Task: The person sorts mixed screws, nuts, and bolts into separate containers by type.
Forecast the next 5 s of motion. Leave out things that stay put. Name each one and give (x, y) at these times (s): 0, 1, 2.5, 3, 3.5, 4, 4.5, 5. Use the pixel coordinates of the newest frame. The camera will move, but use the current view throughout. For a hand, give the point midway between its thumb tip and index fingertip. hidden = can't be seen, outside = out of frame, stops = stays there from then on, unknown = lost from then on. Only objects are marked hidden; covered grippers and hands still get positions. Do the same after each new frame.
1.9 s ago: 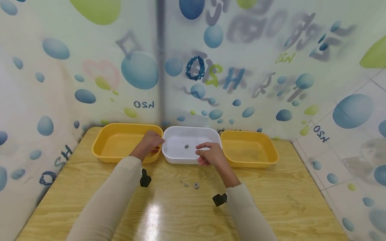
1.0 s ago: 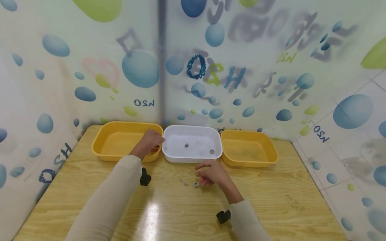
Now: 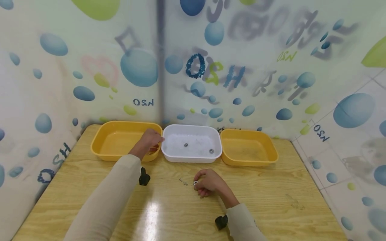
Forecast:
large silver hex nut: (195, 183) (197, 155) (193, 156) stops
left hand: (159, 140) (158, 139) (158, 138) (158, 138) (156, 134) (165, 139) (175, 169) (179, 180)
right hand: (191, 186) (193, 156) (196, 145) (195, 145) (202, 140) (245, 128) (270, 136) (269, 143)

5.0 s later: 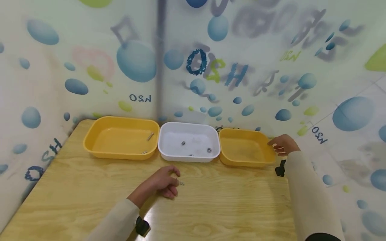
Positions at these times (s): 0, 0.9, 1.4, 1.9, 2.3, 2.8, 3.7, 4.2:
small thin silver screw: hidden hidden hidden (198, 165) (220, 151) hidden hidden hidden
left hand: (176, 180) (175, 182) (176, 181) (198, 170) (219, 157) (237, 146) (232, 144) (222, 148)

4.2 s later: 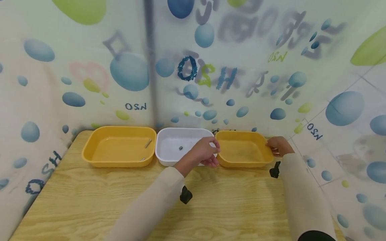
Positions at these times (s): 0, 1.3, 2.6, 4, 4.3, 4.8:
left hand: (217, 150) (183, 180) (182, 184) (223, 148) (226, 144) (222, 145)

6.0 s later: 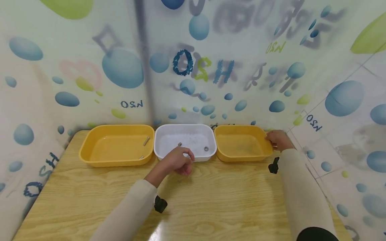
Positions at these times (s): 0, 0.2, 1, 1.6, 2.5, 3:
left hand: (189, 162) (183, 171) (176, 182) (182, 182) (221, 142) (228, 135)

